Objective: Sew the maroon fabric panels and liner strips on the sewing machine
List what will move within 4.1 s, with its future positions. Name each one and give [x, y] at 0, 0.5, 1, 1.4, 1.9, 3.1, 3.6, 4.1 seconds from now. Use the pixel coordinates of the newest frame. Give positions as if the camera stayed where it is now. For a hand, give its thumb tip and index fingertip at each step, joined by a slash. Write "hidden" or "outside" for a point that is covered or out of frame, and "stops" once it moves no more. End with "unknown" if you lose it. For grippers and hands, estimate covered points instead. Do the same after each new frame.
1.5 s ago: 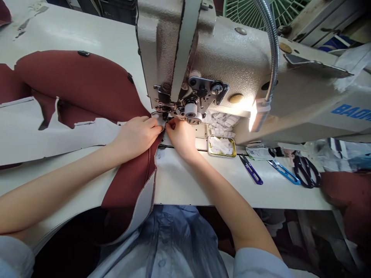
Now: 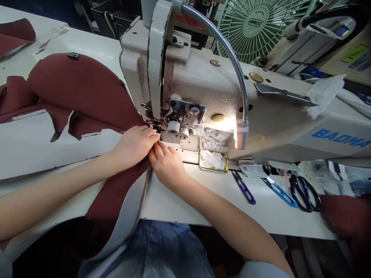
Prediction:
maroon fabric panel with white liner: [96, 104] [95, 103] [94, 104] [89, 106] [89, 108] [90, 109] [86, 108] [84, 105]
left hand: [153, 140]/[152, 143] [145, 141]/[149, 145] [150, 139]/[150, 144] [150, 139]/[150, 144] [147, 143]/[156, 137] [135, 134]/[148, 139] [149, 141]/[153, 139] [150, 139]/[155, 138]
right hand: [152, 156]/[150, 150] [151, 166]/[149, 169] [156, 159]/[154, 161] [157, 153]/[156, 154] [165, 158]/[160, 158] [158, 161]/[152, 150] [157, 156]/[152, 147] [155, 150]/[153, 146]

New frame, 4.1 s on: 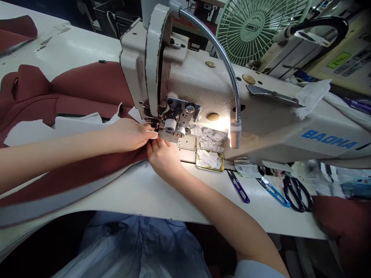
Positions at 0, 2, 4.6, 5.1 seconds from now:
maroon fabric panel with white liner: [84, 102] [77, 98] [74, 94] [73, 94]
right hand: [152, 148]/[151, 145] [143, 149]/[142, 143] [131, 168]/[130, 172] [128, 167]/[126, 159]

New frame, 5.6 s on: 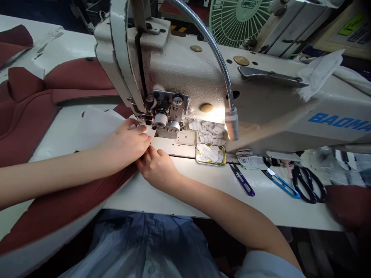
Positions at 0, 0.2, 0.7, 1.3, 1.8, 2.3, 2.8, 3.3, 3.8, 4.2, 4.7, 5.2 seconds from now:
maroon fabric panel with white liner: [55, 93] [51, 92] [45, 91] [42, 89] [43, 85] [43, 85] [44, 87] [48, 89] [53, 87] [55, 87] [54, 85] [51, 83]
left hand: [143, 142]/[148, 148] [139, 145]/[143, 146] [138, 142]/[140, 146] [138, 142]/[141, 144] [137, 144]/[143, 147] [140, 142]/[143, 144] [139, 149]/[145, 145] [138, 144]/[144, 141] [141, 139]/[144, 144] [138, 141]/[142, 147] [143, 139]/[145, 144] [144, 135]/[148, 139]
right hand: [143, 160]/[139, 154] [147, 157]/[141, 151] [144, 168]/[141, 163] [144, 166]/[140, 156] [146, 161]/[141, 152] [146, 164]/[140, 155] [146, 169]/[141, 155] [147, 160]/[143, 156] [146, 161]/[143, 154] [147, 159]/[146, 160] [151, 150]/[149, 154] [155, 147]/[150, 142]

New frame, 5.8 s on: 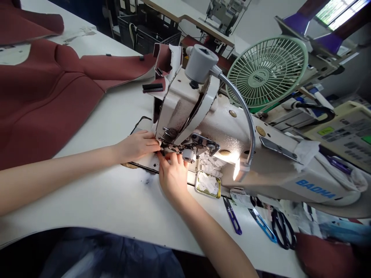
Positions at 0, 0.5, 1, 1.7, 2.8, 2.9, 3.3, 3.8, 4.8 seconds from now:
maroon fabric panel with white liner: [78, 85] [56, 80] [36, 88] [40, 101] [46, 169] [61, 166] [21, 179] [33, 162] [90, 154]
left hand: [155, 147]/[160, 150] [158, 144]/[158, 148] [158, 143]/[159, 145] [104, 82]/[125, 81] [114, 112]/[120, 122] [125, 106]/[133, 117] [128, 159]/[141, 150] [117, 161]/[133, 158] [150, 146]/[157, 149]
right hand: [162, 163]/[159, 152] [162, 162]/[159, 151] [162, 161]/[158, 152] [161, 162]/[157, 153] [151, 168]/[146, 157] [143, 171]/[138, 155] [119, 181]/[117, 169] [131, 176]/[127, 163] [161, 164]/[157, 154]

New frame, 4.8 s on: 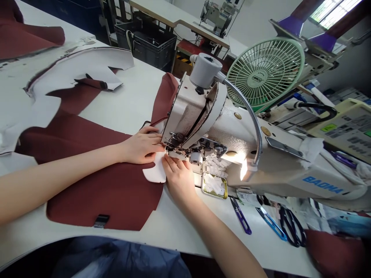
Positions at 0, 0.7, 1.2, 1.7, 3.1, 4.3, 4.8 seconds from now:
maroon fabric panel with white liner: [99, 162] [101, 153] [96, 154] [94, 158] [109, 133] [114, 125] [113, 124]
left hand: [156, 151]/[163, 153] [157, 151]/[162, 154] [147, 174]/[167, 164] [154, 172]/[165, 164] [156, 156]/[164, 159] [164, 153]/[164, 156] [163, 151]/[164, 156]
right hand: [167, 168]/[162, 159] [166, 171]/[161, 161] [167, 169]/[165, 163] [159, 181]/[156, 179] [155, 179]/[152, 171] [160, 171]/[156, 163] [159, 172]/[155, 161]

